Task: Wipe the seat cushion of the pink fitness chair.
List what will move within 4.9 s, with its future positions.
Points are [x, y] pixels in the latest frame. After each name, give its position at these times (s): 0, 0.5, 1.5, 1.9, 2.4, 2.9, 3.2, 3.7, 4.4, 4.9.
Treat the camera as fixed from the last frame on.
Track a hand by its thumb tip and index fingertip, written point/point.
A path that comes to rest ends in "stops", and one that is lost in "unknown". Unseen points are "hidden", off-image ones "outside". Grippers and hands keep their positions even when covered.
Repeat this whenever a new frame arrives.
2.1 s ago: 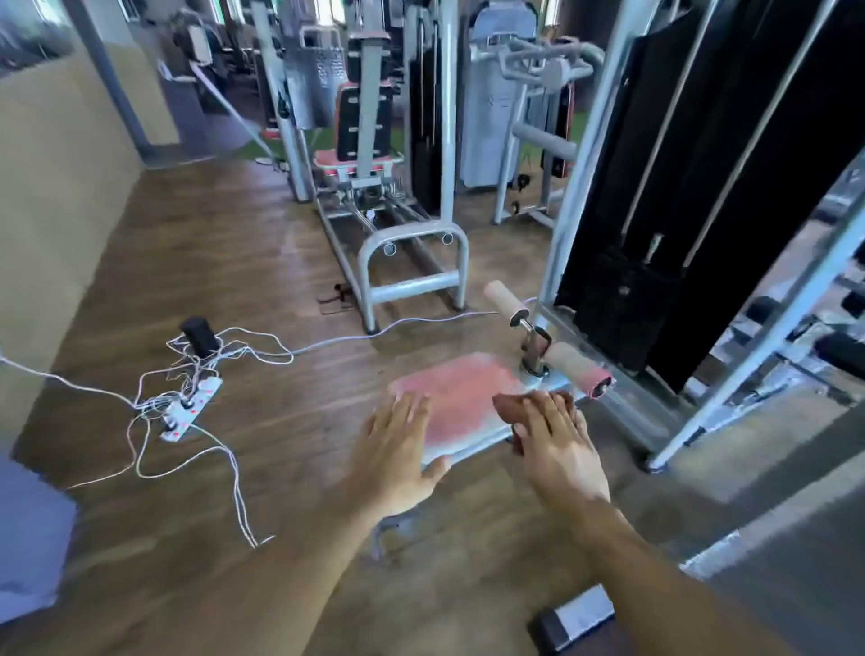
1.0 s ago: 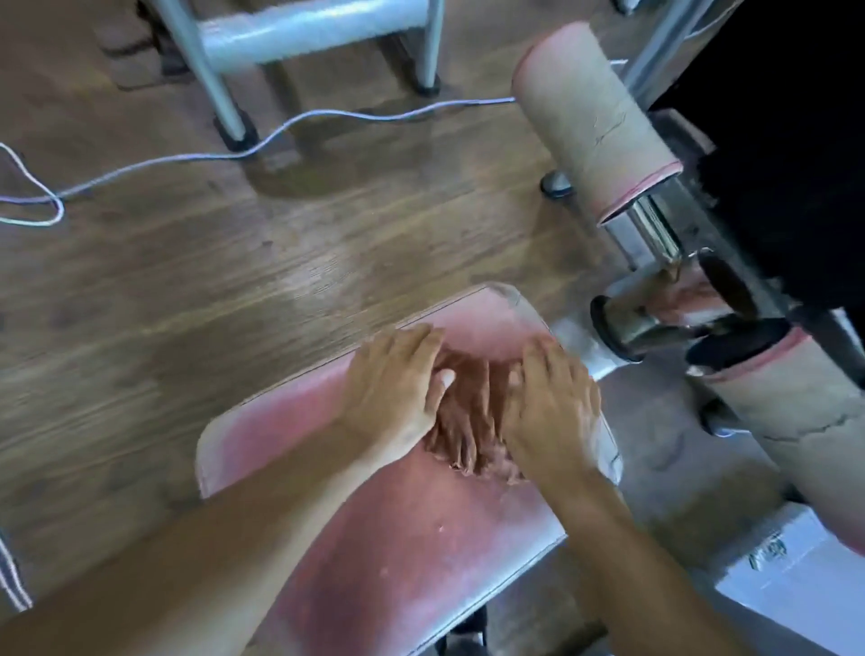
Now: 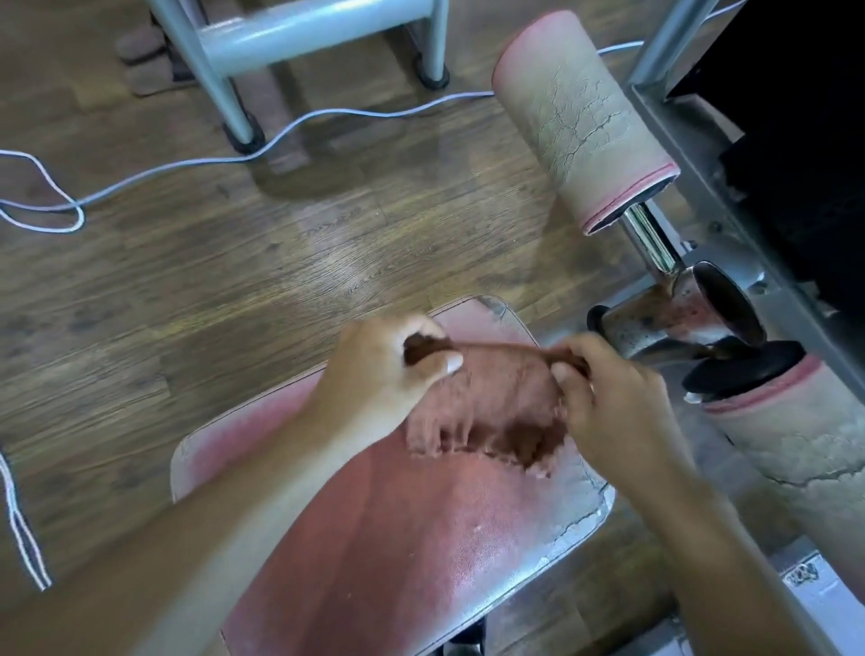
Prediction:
brown cleaning cloth: [489, 399] [477, 381] [543, 494] [453, 379] [446, 379] [498, 519] [438, 541] [378, 431] [353, 453] [314, 628]
left hand: [450, 359]/[441, 345] [387, 391]/[373, 350] [399, 436]/[377, 371] [360, 437]/[343, 377] [355, 451]/[343, 377] [367, 550]/[330, 463] [338, 548]/[318, 475] [272, 462]/[250, 409] [260, 477]/[243, 418] [215, 527]/[197, 470]
right hand: [558, 374]/[549, 355] [430, 382]/[450, 335] [494, 508]/[512, 443] [392, 376]/[408, 324] [385, 377]/[402, 323] [445, 539]/[452, 474] [366, 552]/[383, 486] [317, 458]/[327, 392] [298, 489]/[302, 422] outside/[264, 580]

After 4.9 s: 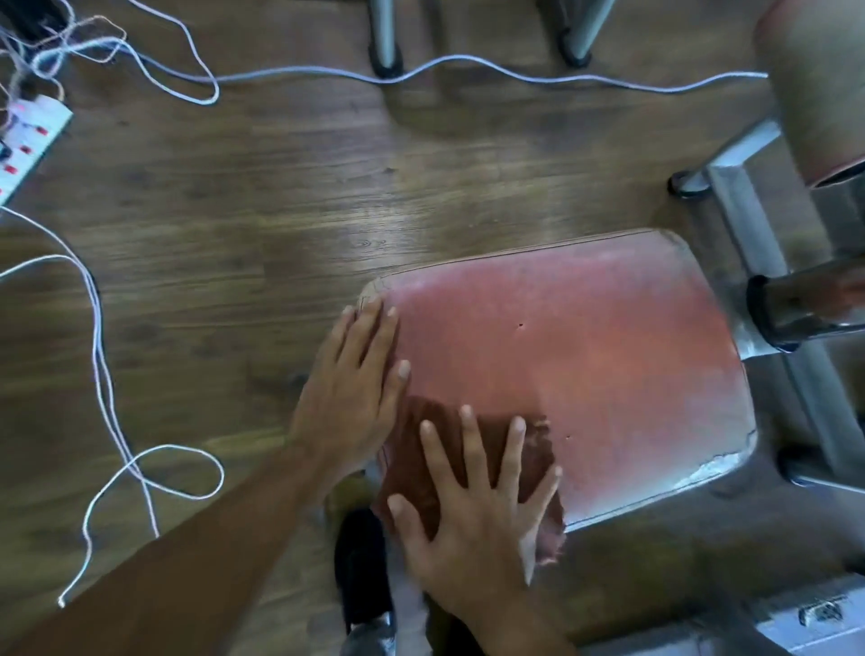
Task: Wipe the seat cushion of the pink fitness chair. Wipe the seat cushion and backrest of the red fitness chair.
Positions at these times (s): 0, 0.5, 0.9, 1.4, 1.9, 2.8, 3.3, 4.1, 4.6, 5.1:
brown cleaning cloth: [470, 476] [417, 316] [531, 403] [575, 294] [665, 325] [649, 364] [692, 307] hidden hidden hidden
left hand: [402, 359]/[387, 308] [342, 339]/[327, 294] [418, 347]/[397, 296] [486, 323]/[459, 275] [488, 326]/[457, 276] [485, 328]/[455, 274] [564, 383]/[544, 304] unknown
right hand: [395, 500]/[424, 425] [347, 341]/[354, 284] [475, 423]/[489, 362] [522, 292]/[542, 241] [623, 327]/[649, 280] [593, 355]/[614, 315] [675, 335]/[655, 301] unknown

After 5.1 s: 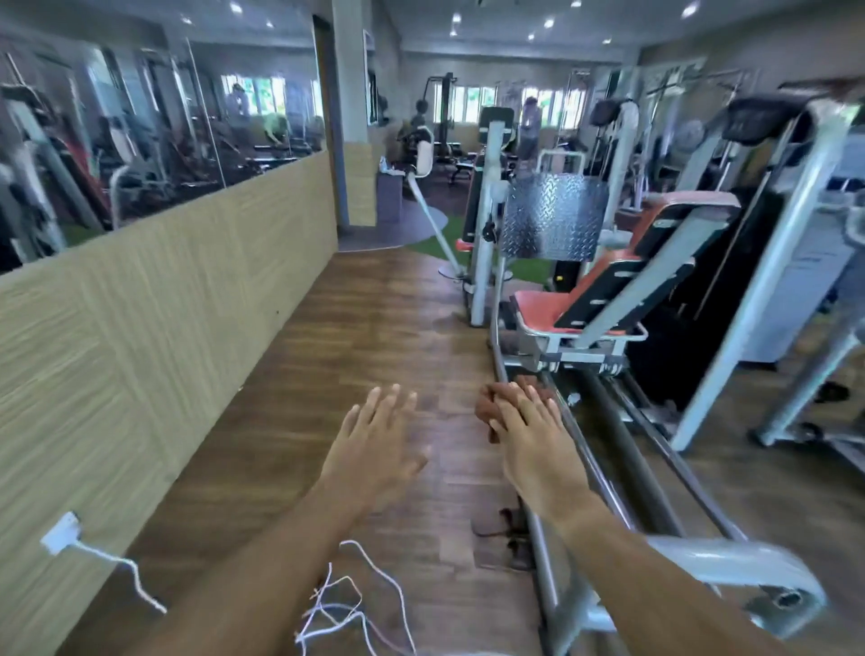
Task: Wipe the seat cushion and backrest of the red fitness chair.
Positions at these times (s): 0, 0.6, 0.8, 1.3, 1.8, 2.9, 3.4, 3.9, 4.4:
brown cleaning cloth: [508, 404] [480, 250] [479, 228] [485, 195] [558, 186] [628, 189] [676, 206] [676, 208] [694, 205]
left hand: [431, 446]/[413, 384] [446, 250]/[442, 233] [449, 230]/[445, 216] [461, 196]/[460, 185] [525, 181]/[535, 174] [613, 193]/[644, 191] [656, 218]/[691, 217] [662, 231]/[695, 222] [656, 235]/[697, 224]
right hand: [499, 420]/[497, 406] [474, 252]/[477, 254] [474, 232]/[475, 233] [480, 199]/[482, 200] [549, 191]/[556, 187] [623, 190]/[637, 194] [669, 218]/[694, 209] [671, 222]/[700, 209] [689, 216]/[721, 205]

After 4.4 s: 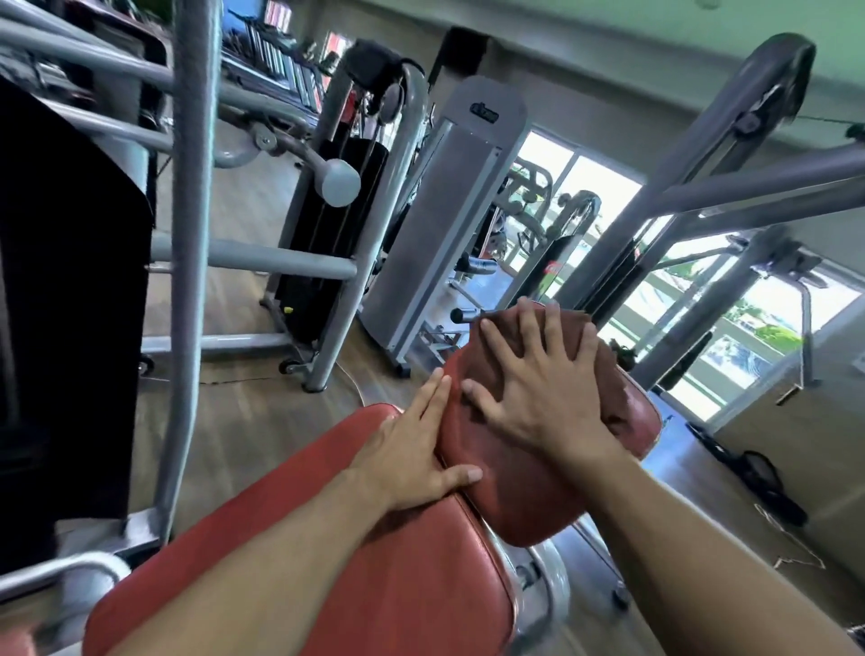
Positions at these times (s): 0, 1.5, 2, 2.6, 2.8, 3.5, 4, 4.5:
brown cleaning cloth: [543, 368] [580, 417] [534, 350] [433, 475] [403, 475] [390, 471] [365, 461] [374, 460]
left hand: [482, 469]/[446, 370] [477, 580]/[438, 423] [459, 573]/[424, 426] [334, 565]/[327, 483] [278, 543]/[279, 483] [438, 488]/[417, 427] [414, 466]/[385, 409] [378, 448]/[370, 406]
right hand: [465, 376]/[489, 319] [506, 436]/[526, 379] [455, 356]/[469, 320] [348, 519]/[345, 468] [299, 530]/[313, 463] [444, 440]/[441, 400] stops

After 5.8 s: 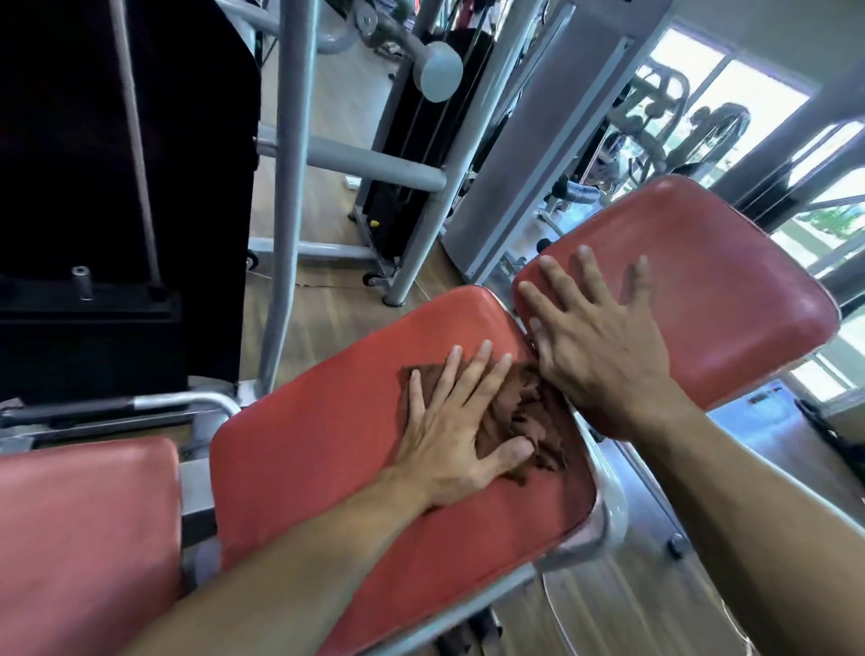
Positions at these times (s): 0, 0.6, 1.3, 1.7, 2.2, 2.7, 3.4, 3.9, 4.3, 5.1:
brown cleaning cloth: [484, 417] [483, 399] [487, 402] [525, 475] [478, 431] [439, 378] [425, 383] [439, 442] [419, 481] [405, 500]
left hand: [532, 441]/[505, 353] [498, 365]/[487, 322] [500, 375]/[472, 332] [583, 508]/[556, 422] [520, 424]/[497, 355] [482, 384]/[466, 317] [461, 409]/[453, 340] [494, 473]/[466, 391] [475, 494]/[442, 420] [461, 516]/[419, 435]
right hand: [534, 319]/[531, 281] [533, 311]/[532, 280] [532, 313]/[535, 281] [529, 312]/[528, 274] [543, 323]/[539, 284] [535, 324]/[534, 284] [532, 323]/[533, 281] [528, 328]/[529, 285] [489, 398]/[490, 351] [462, 431]/[467, 378]

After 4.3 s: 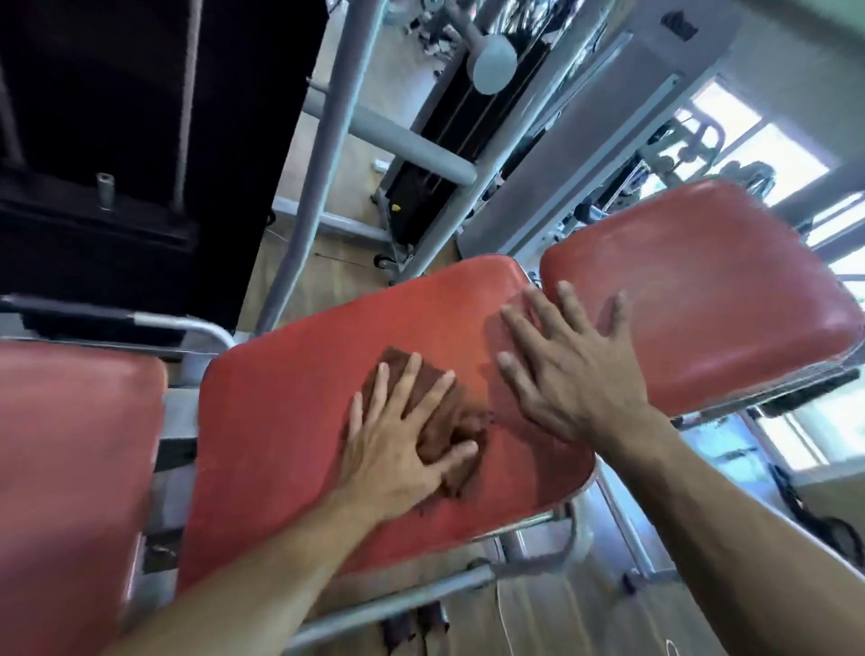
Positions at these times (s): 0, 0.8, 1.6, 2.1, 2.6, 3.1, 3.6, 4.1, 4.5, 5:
brown cleaning cloth: [419, 426] [401, 443] [371, 424] [315, 517] [306, 370] [315, 406] [246, 538] [216, 538] [253, 360] [315, 407]
left hand: [473, 447]/[452, 373] [454, 468]/[426, 385] [419, 459]/[395, 381] [366, 543]/[327, 463] [341, 377]/[325, 321] [362, 433]/[347, 368] [294, 562]/[267, 495] [260, 543]/[229, 491] [283, 343]/[266, 318] [366, 431]/[347, 356]
right hand: [503, 358]/[510, 317] [470, 387]/[481, 340] [469, 380]/[470, 336] [370, 388]/[378, 345] [376, 389]/[382, 349] [377, 388]/[380, 348] [311, 442]/[323, 399] [286, 453]/[291, 411] [287, 452]/[295, 400] [357, 379]/[371, 339]

